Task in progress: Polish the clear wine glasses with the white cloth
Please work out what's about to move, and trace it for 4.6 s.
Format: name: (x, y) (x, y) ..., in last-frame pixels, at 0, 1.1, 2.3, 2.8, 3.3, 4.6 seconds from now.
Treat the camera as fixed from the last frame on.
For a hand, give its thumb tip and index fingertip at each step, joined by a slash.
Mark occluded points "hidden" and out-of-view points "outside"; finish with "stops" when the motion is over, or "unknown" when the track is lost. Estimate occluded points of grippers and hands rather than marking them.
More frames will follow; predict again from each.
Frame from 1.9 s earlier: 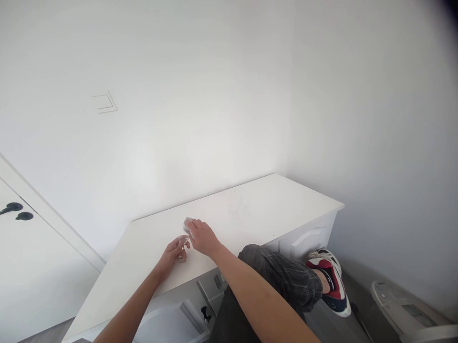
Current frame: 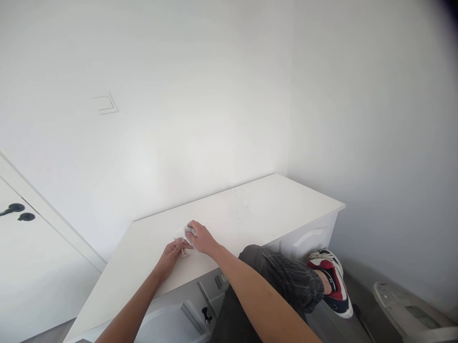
white cloth: (189, 233) (191, 238) (194, 239) (193, 236) (200, 238) (192, 232)
left hand: (181, 241)/(188, 248) (178, 237)/(183, 231) (183, 242)/(183, 232) (183, 242)/(183, 232) (181, 240)/(183, 232) (177, 236)/(185, 245)
right hand: (189, 234)/(188, 230) (191, 241)/(193, 237) (194, 243)/(198, 240) (195, 237)/(197, 237) (198, 222)/(198, 230) (192, 236)/(192, 233)

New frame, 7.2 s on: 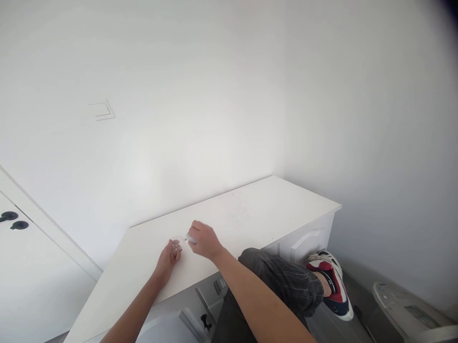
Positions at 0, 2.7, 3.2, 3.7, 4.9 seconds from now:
white cloth: (192, 239) (197, 288) (199, 286) (201, 285) (197, 248)
clear wine glass: (180, 243) hidden hidden (242, 217) (242, 217)
right hand: (192, 241)/(190, 238) (211, 241)/(210, 234) unknown

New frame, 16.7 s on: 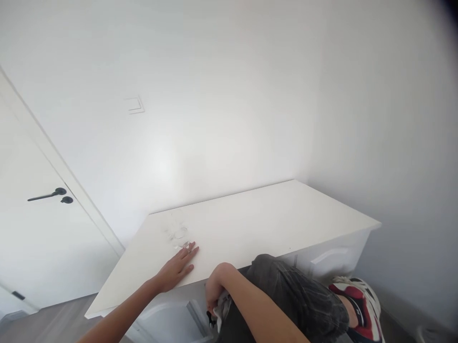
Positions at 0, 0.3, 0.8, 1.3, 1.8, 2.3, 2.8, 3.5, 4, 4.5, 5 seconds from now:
white cloth: (222, 309) (219, 310) (196, 254) (183, 264) (177, 270) (237, 217) (223, 218) (246, 219) (237, 227) stops
clear wine glass: hidden hidden hidden hidden hidden hidden hidden (215, 225) (217, 227) (224, 228) (222, 231)
left hand: (192, 267)/(197, 247) (191, 268)/(196, 248) (177, 269)/(178, 253) (170, 257)/(176, 255) (167, 246)/(171, 245) (164, 244)/(164, 244) (178, 241)/(186, 237) (224, 224)/(221, 217) (227, 226)/(223, 220) (232, 230)/(231, 221) (229, 227)/(232, 229)
right hand: (210, 314)/(208, 305) (210, 317)/(207, 316) (196, 236)/(202, 240) (191, 247)/(202, 247) (195, 276)/(191, 272) (230, 221)/(232, 210) (230, 216)/(228, 211) (244, 215)/(244, 216) (237, 219)/(244, 206) unknown

